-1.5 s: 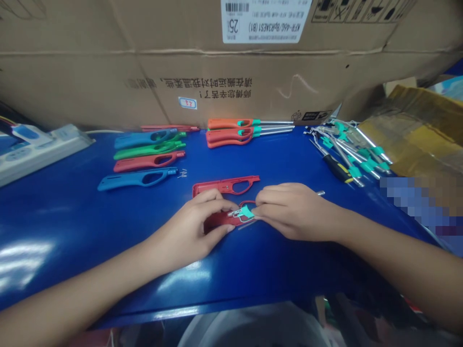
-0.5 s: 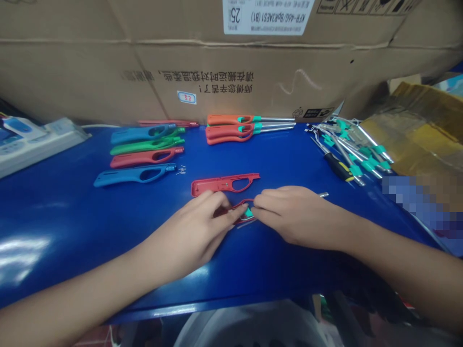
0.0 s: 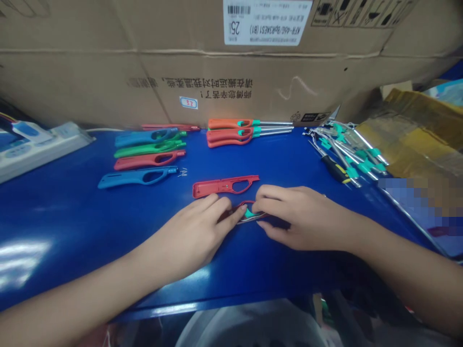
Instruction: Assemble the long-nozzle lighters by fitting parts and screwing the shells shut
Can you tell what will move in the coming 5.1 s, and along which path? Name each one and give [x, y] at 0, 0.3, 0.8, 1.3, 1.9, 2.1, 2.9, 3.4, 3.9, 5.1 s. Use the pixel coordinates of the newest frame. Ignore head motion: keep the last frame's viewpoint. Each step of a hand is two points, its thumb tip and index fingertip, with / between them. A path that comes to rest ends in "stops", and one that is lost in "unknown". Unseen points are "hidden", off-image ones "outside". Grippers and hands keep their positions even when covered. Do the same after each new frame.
left hand: [226, 227]/[247, 209] [228, 227]/[246, 209] [228, 227]/[251, 218] [229, 226]/[250, 220] [230, 225]/[248, 220] [229, 224]/[247, 220] [225, 227]/[238, 218] [222, 226]/[237, 215] [217, 223]/[237, 213] [215, 220]/[239, 215]
right hand: [263, 221]/[258, 219] [259, 222]/[258, 224] [271, 216]/[266, 220] [269, 219]/[262, 226] [266, 221]/[260, 224] [264, 222]/[259, 225] [335, 133]/[329, 129] [335, 146]/[332, 139] [344, 147]/[336, 137] [327, 144]/[320, 137]

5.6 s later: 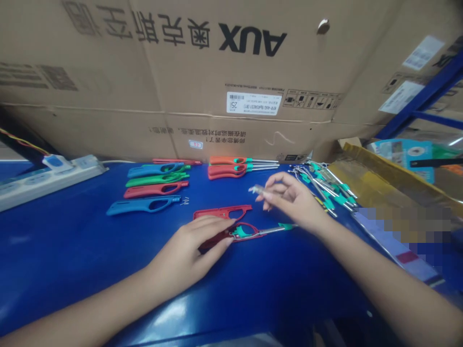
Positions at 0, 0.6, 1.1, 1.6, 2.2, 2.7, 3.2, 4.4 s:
red lighter body with green trigger and metal nozzle: [236, 234] [225, 241] [234, 235] [236, 234] [239, 233] stops
small clear gas tank with valve: [263, 193] [234, 232] [223, 219] [225, 228] [225, 235] [224, 237] stops
left hand: [230, 240]/[240, 223] [239, 242]/[240, 241] [232, 226]/[229, 226] [234, 231]/[232, 228] [233, 240]/[235, 235] stops
right hand: [264, 195]/[269, 189] [236, 253]/[245, 250] [249, 243]/[246, 238] [248, 232]/[251, 232] [246, 231]/[248, 232] [243, 234]/[247, 237] stops

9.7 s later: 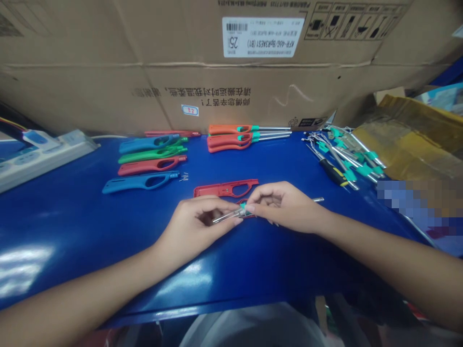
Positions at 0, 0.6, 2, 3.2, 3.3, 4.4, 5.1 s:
red lighter body with green trigger and metal nozzle: [243, 209] [243, 210] [236, 213] [233, 213] [233, 213] [236, 213] [243, 211]
small clear gas tank with valve: [229, 216] [228, 214] [219, 218] [224, 216] [224, 216] [226, 218] hidden
left hand: [240, 220]/[242, 212] [241, 217]/[243, 209] [226, 223]/[227, 217] [222, 218]/[227, 219] [222, 218]/[227, 219] [223, 218]/[227, 218] [230, 231]/[247, 218]
right hand: [244, 210]/[249, 212] [247, 208]/[251, 212] [249, 206]/[248, 206] [251, 226]/[234, 210] [251, 228]/[233, 214] [257, 212]/[250, 210] [259, 212]/[259, 217]

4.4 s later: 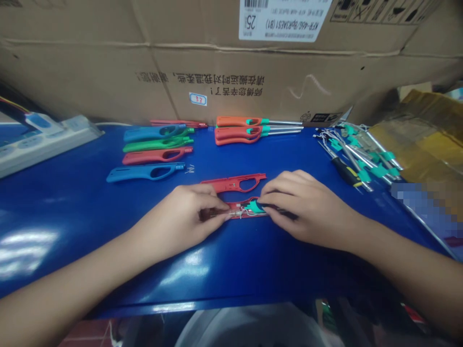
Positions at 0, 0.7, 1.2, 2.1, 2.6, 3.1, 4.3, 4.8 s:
red lighter body with green trigger and metal nozzle: [245, 209] [252, 207] [251, 207] [252, 206] [256, 207] [250, 211] [245, 213] [245, 214]
red lighter shell cover half: [232, 184] [232, 184] [232, 184] [233, 183] [251, 180] [250, 193] [244, 207] [244, 208]
left hand: [231, 213]/[234, 213] [237, 227]/[255, 215] [237, 226]/[256, 214] [235, 224]/[257, 215] [234, 221]/[255, 210] [223, 206]/[244, 191] [231, 222]/[239, 208] [231, 220]/[236, 207]
right hand: [266, 209]/[259, 207] [268, 209]/[267, 214] [271, 214]/[270, 215] [282, 190]/[257, 187] [273, 187]/[274, 186] [271, 186]/[276, 186] [258, 217]/[252, 201] [259, 218]/[253, 202]

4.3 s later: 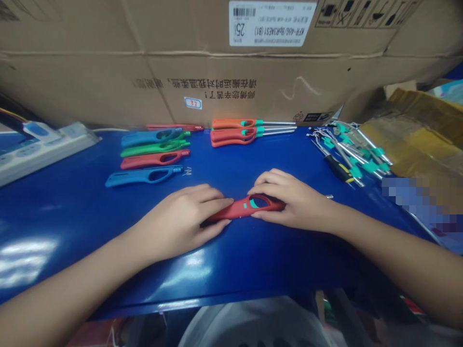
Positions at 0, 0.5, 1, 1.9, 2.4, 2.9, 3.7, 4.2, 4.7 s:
red lighter body with green trigger and metal nozzle: [242, 212] [242, 212] [242, 205] [241, 199] [242, 215] [243, 206] [236, 191] [238, 197] [235, 202]
red lighter shell cover half: [241, 206] [241, 207] [242, 201] [241, 196] [242, 211] [243, 203] [236, 189] [237, 195] [235, 200]
left hand: [228, 221]/[236, 207] [228, 219]/[233, 206] [227, 212]/[232, 199] [235, 197]/[226, 210] [240, 226]/[244, 208] [234, 216]/[238, 204] [228, 202]/[233, 193] [233, 210]/[238, 201] [235, 213]/[232, 213]
right hand: [254, 215]/[248, 200] [256, 216]/[249, 201] [256, 209]/[256, 200] [260, 197]/[252, 193] [258, 222]/[243, 206] [266, 209]/[269, 204] [295, 181]/[293, 178] [271, 196]/[263, 184] [267, 197]/[264, 194]

